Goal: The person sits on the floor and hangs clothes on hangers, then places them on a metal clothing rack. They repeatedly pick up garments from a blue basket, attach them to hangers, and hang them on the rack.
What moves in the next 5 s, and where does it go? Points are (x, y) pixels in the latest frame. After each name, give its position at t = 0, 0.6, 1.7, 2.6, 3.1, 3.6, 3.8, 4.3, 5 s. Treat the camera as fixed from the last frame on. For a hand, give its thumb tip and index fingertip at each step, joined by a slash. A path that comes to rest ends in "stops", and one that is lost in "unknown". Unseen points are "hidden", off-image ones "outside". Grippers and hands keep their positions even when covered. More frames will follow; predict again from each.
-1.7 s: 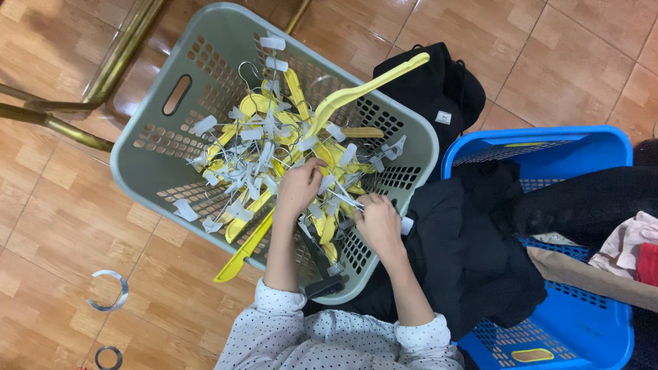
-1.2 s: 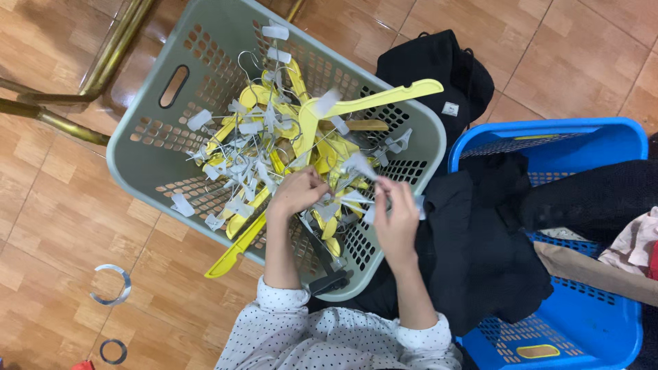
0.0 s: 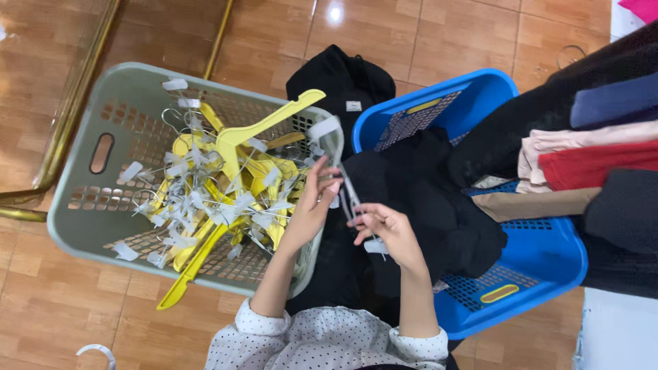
metal clip hanger with white clips: (350, 190) (374, 231) (427, 214) (392, 212) (392, 217) (384, 210) (382, 203) (397, 196) (447, 231)
black shorts: (427, 216) (427, 216) (427, 216) (427, 216) (427, 216) (427, 216) (427, 216) (427, 216) (440, 231)
left hand: (334, 185)/(326, 157) (319, 188)/(340, 158) (448, 211)/(458, 207) (406, 204)/(420, 203) (408, 224)/(418, 216) (396, 212)/(407, 206) (382, 220)/(388, 204) (327, 198)/(350, 180) (402, 200)/(404, 185)
right hand: (367, 218)/(357, 210) (390, 254)/(379, 253) (442, 241)/(430, 231) (427, 253)/(449, 223) (375, 207)/(392, 179) (350, 188)/(357, 163) (352, 183)/(358, 162) (375, 188)/(378, 170) (433, 209)/(438, 205)

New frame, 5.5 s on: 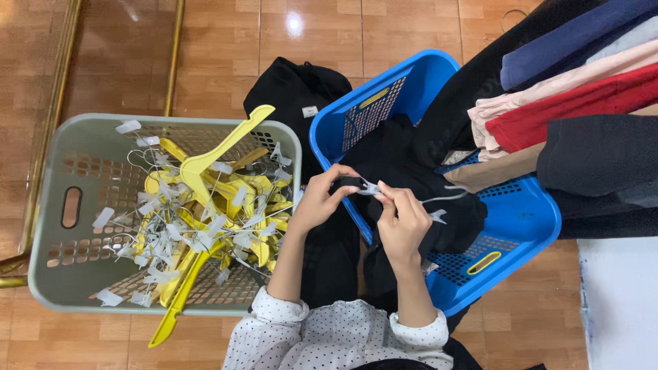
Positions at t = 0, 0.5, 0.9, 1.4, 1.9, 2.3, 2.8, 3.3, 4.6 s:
metal clip hanger with white clips: (403, 201) (399, 192) (384, 198) (393, 179) (413, 173) (413, 183) (409, 174) (416, 179) (386, 178)
left hand: (356, 189)/(357, 176) (359, 181)/(355, 171) (341, 163)/(339, 156) (402, 264)/(388, 224) (369, 225)/(377, 212) (366, 233)/(362, 219) (374, 215)/(370, 204) (374, 211)/(376, 202) (373, 207)/(372, 198)
right hand: (382, 190)/(381, 185) (368, 193)/(385, 166) (378, 213)/(395, 198) (387, 196)/(391, 196) (409, 185)/(407, 185) (377, 219)/(397, 195) (399, 191)/(412, 178) (403, 185)/(420, 180) (383, 193)/(382, 175)

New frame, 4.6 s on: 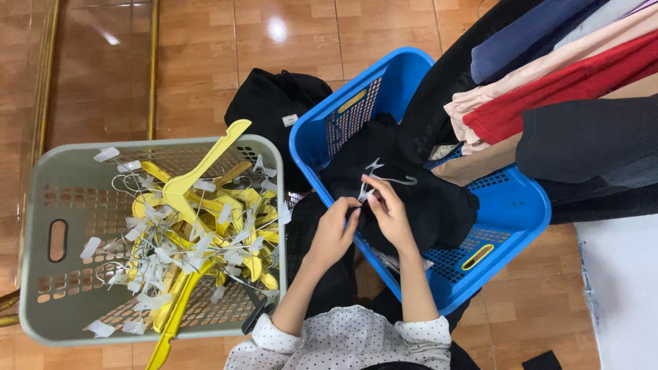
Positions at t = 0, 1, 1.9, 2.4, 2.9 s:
metal clip hanger with white clips: (370, 181) (384, 176) (489, 173) outside outside
black shorts: (401, 200) (395, 204) (451, 210) (571, 247) (613, 293)
left hand: (358, 212)/(356, 203) (383, 173)/(388, 162) (493, 172)/(495, 163) outside outside
right hand: (368, 196)/(366, 178) (409, 211)/(409, 185) (530, 226)/(565, 188) outside (611, 344)/(637, 338)

